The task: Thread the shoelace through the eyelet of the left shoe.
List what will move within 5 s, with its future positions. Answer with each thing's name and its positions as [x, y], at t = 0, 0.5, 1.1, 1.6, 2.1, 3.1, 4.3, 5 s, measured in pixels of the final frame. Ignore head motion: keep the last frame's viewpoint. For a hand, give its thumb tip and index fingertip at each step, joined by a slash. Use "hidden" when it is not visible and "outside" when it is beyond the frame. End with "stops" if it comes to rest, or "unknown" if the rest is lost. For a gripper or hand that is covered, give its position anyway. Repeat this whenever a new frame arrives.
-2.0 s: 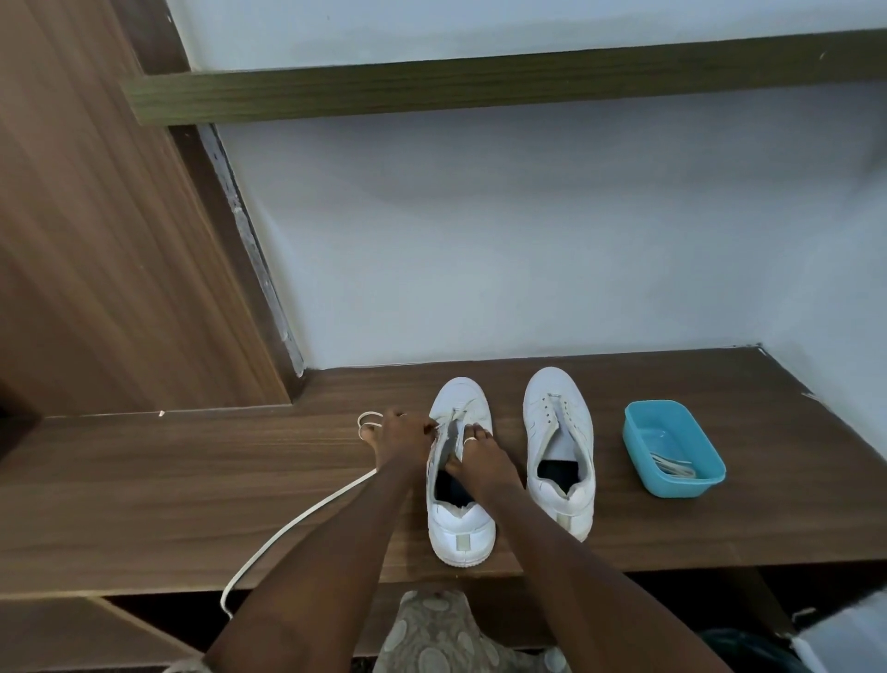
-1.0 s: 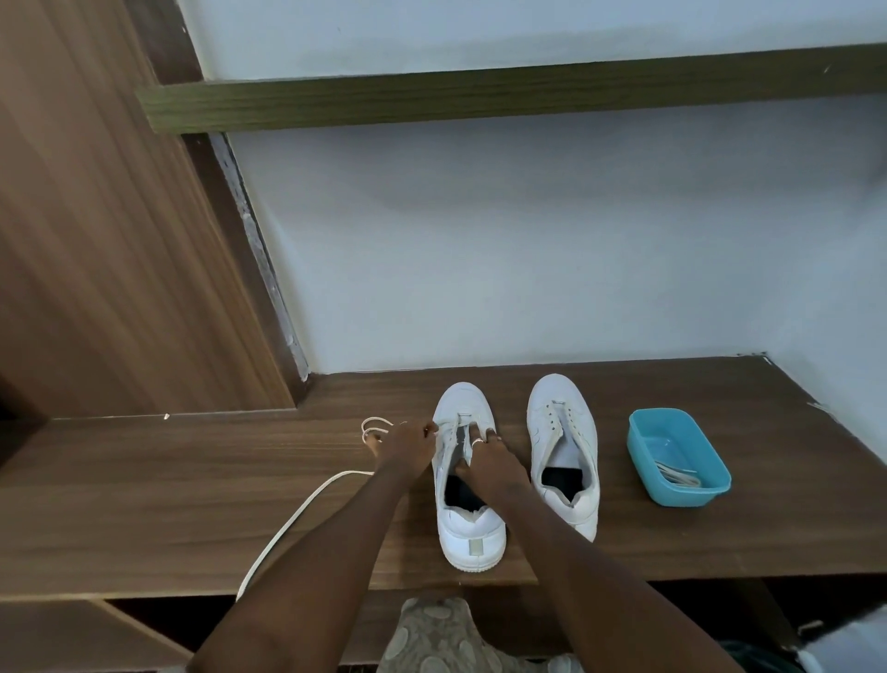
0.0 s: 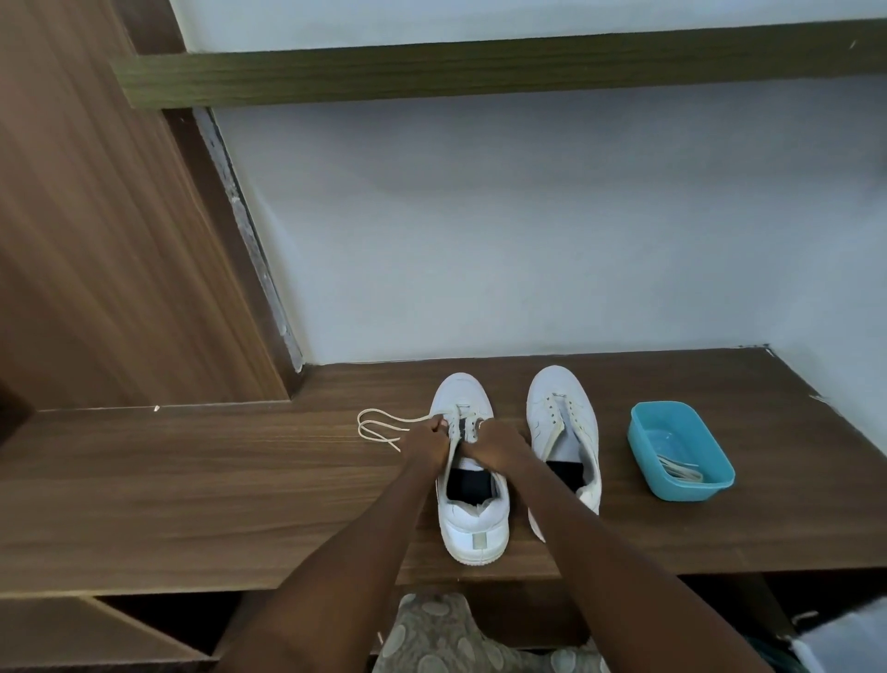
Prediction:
white shoelace: [383, 427] [389, 418] [448, 401] [445, 369] [429, 347] [414, 406] [420, 462] [419, 466]
left hand: [439, 418]/[443, 417] [455, 407]/[457, 417] [453, 340]/[459, 342] [445, 260]/[449, 255] [427, 211]/[431, 214] [422, 236]/[423, 233] [431, 272]/[444, 268] [443, 363]/[445, 368]
right hand: [463, 440]/[476, 451] [465, 404]/[460, 415] [455, 344]/[447, 357] [441, 279]/[443, 299] [446, 370]/[439, 378] [406, 377]/[408, 378] [478, 424]/[480, 434] [434, 407]/[442, 426]

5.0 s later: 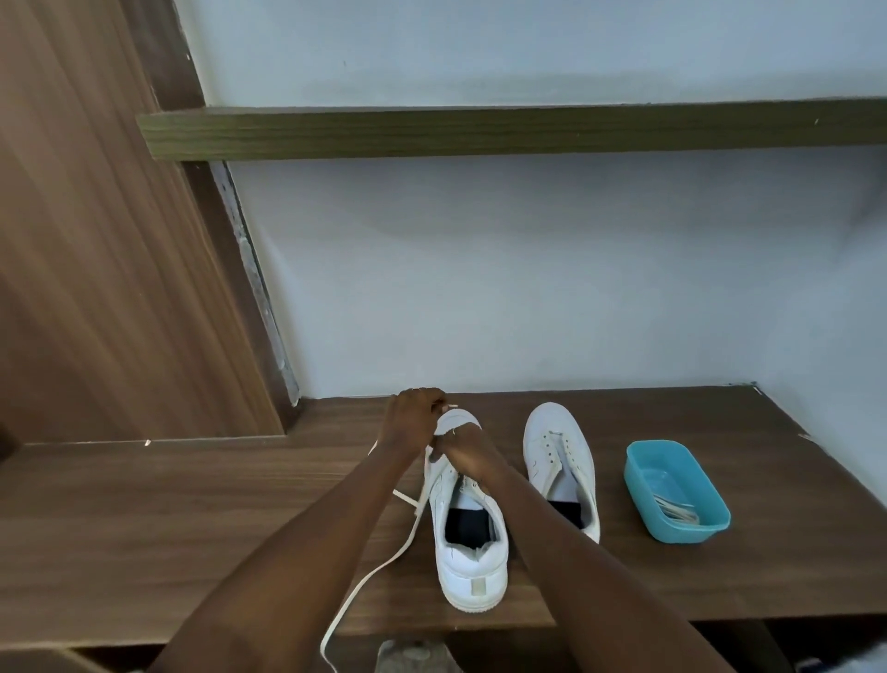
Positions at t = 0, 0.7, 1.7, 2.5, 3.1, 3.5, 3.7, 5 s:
white shoelace: [417, 506] [385, 475] [392, 469] [392, 474] [512, 443] [471, 452] [463, 454] [446, 469]
left hand: [442, 401]/[444, 406] [456, 446]/[459, 433] [459, 457]/[463, 428] [459, 452]/[470, 450] [452, 444]/[464, 445] [455, 449]/[459, 448] [452, 452]/[452, 453] [439, 411]/[448, 404]
right hand: [432, 446]/[441, 465] [470, 453]/[477, 465] [495, 456]/[488, 461] [508, 458]/[495, 446] [608, 396]/[601, 386] [487, 452]/[484, 457] [500, 457]/[486, 461] [500, 451]/[490, 454]

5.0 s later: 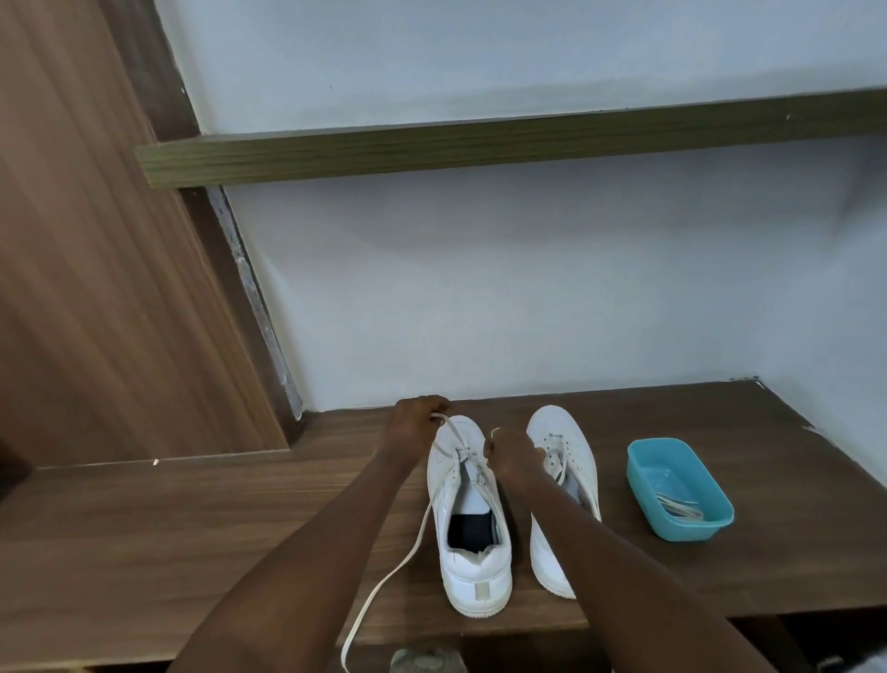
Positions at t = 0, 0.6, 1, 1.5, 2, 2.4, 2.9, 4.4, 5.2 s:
white shoelace: [446, 475] [463, 458] [461, 458] [466, 457] [500, 460] [491, 462] [477, 465] [432, 456] [417, 473]
left hand: [437, 418]/[446, 410] [429, 454]/[440, 437] [437, 452]/[447, 438] [454, 446]/[455, 438] [465, 465]/[442, 479] [460, 463]/[446, 488] [458, 458]/[448, 483] [420, 434]/[422, 453] [431, 416]/[442, 415]
right hand: [500, 454]/[489, 458] [568, 427]/[576, 421] [512, 439]/[506, 444] [490, 455]/[484, 452] [537, 442]/[536, 441] [516, 446]/[508, 442] [498, 458]/[482, 451] [492, 426]/[468, 417] [432, 384]/[421, 383]

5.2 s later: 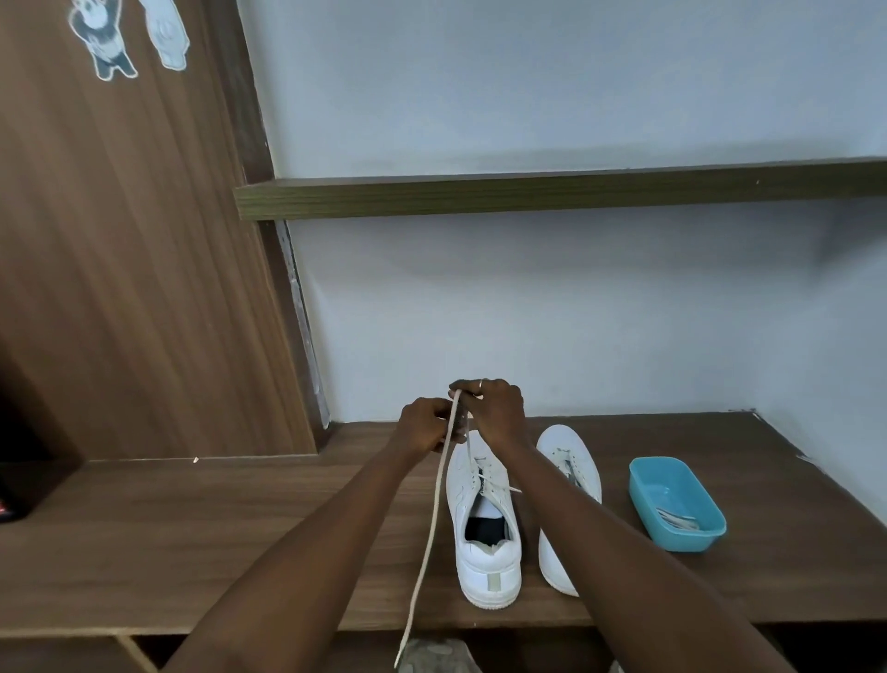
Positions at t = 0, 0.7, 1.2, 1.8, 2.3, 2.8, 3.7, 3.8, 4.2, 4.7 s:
white shoelace: [441, 469] [459, 437] [486, 454] [466, 473] [451, 478] [447, 489] [497, 468] [499, 469] stops
left hand: [455, 420]/[464, 419] [418, 484]/[417, 488] [419, 464]/[425, 450] [467, 409]/[475, 412] [476, 421]/[480, 426] [430, 440]/[431, 448] [482, 470]/[487, 481] [484, 472]/[489, 482] [480, 469]/[483, 487] [488, 467]/[487, 490]
right hand: [457, 391]/[447, 391] [522, 349]/[515, 347] [514, 357]/[516, 355] [497, 376]/[499, 372] [484, 428]/[490, 421] [497, 471]/[494, 475] [509, 484]/[509, 486] [509, 484]/[508, 488] [509, 484]/[513, 485] [507, 461]/[511, 483]

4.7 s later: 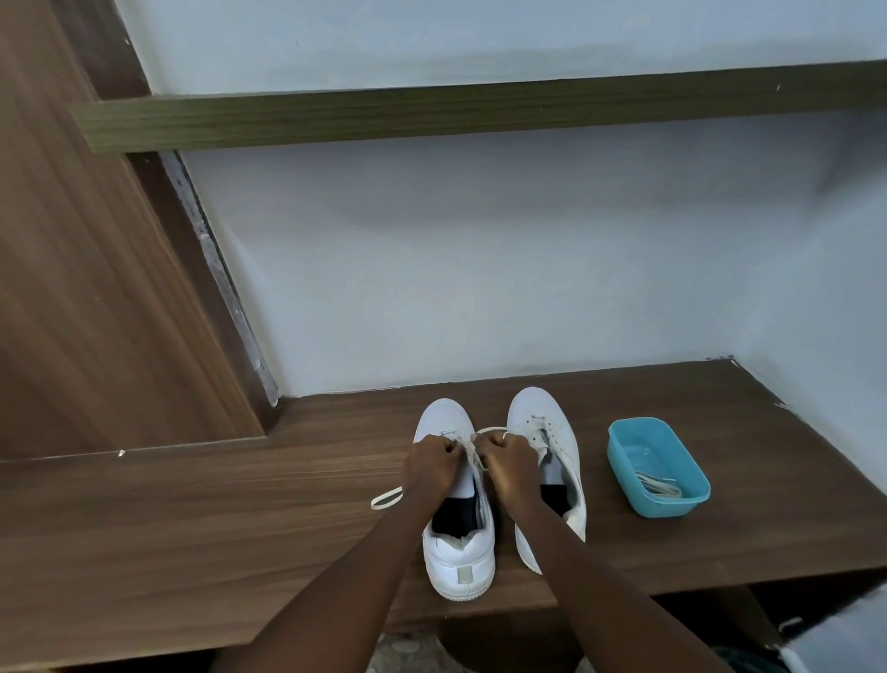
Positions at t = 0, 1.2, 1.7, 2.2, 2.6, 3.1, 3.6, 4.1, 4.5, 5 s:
white shoelace: [474, 443] [481, 439] [501, 435] [461, 450] [461, 453] [501, 435] [500, 490] [462, 456] [484, 453] [491, 455]
left hand: [456, 443]/[455, 470] [453, 453]/[456, 449] [450, 452]/[452, 447] [445, 454]/[455, 451] [446, 452]/[453, 449] [448, 454]/[452, 450] [447, 454]/[452, 450] [447, 455]/[451, 448] [448, 449]/[448, 446] [450, 453]/[428, 448]
right hand: [476, 438]/[482, 463] [509, 432]/[503, 439] [613, 392]/[608, 400] [472, 451]/[467, 450] [481, 446]/[469, 445] [589, 389]/[590, 384] [478, 445]/[479, 453] [471, 447]/[466, 450] [503, 445]/[504, 437] [512, 434]/[509, 426]

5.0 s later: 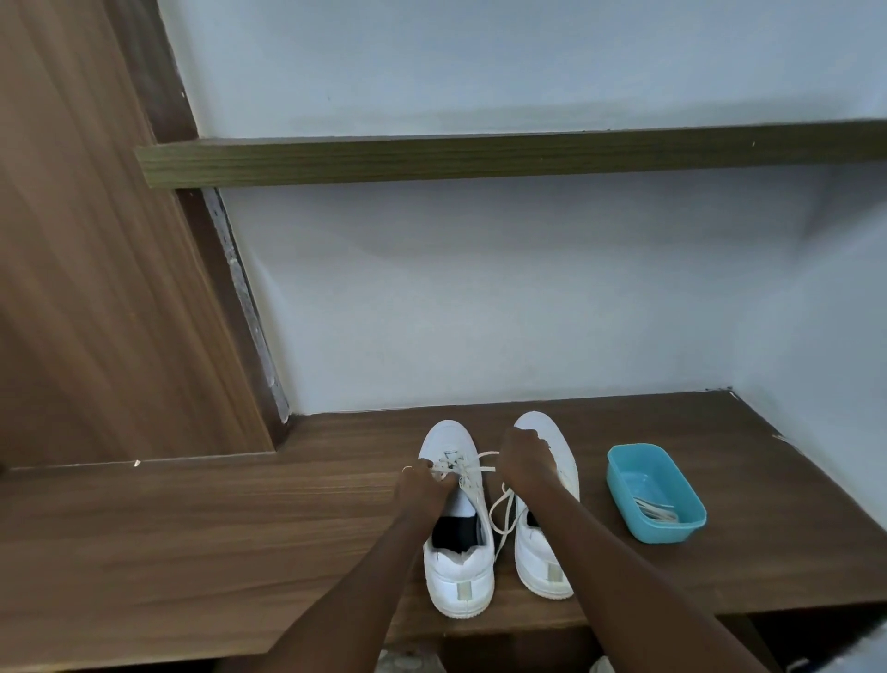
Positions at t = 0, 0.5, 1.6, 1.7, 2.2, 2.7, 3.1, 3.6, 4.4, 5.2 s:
white shoelace: [492, 475] [498, 521] [468, 479] [467, 478] [470, 472] [489, 499] [485, 450] [491, 445] [508, 448] [504, 450]
left hand: [453, 472]/[432, 467] [456, 472]/[432, 486] [451, 468]/[453, 459] [451, 467]/[453, 459] [449, 467]/[450, 463] [449, 469]/[450, 453] [469, 403]/[468, 429] [483, 384]/[495, 397] [506, 371]/[512, 378] [500, 458]/[486, 468]
right hand: [513, 454]/[510, 447] [493, 465]/[480, 465] [492, 466]/[484, 466] [491, 469]/[484, 467] [470, 463]/[473, 478] [466, 432]/[472, 430] [467, 359]/[467, 355] [485, 319]/[483, 312] [495, 340]/[498, 331] [520, 322]/[530, 311]

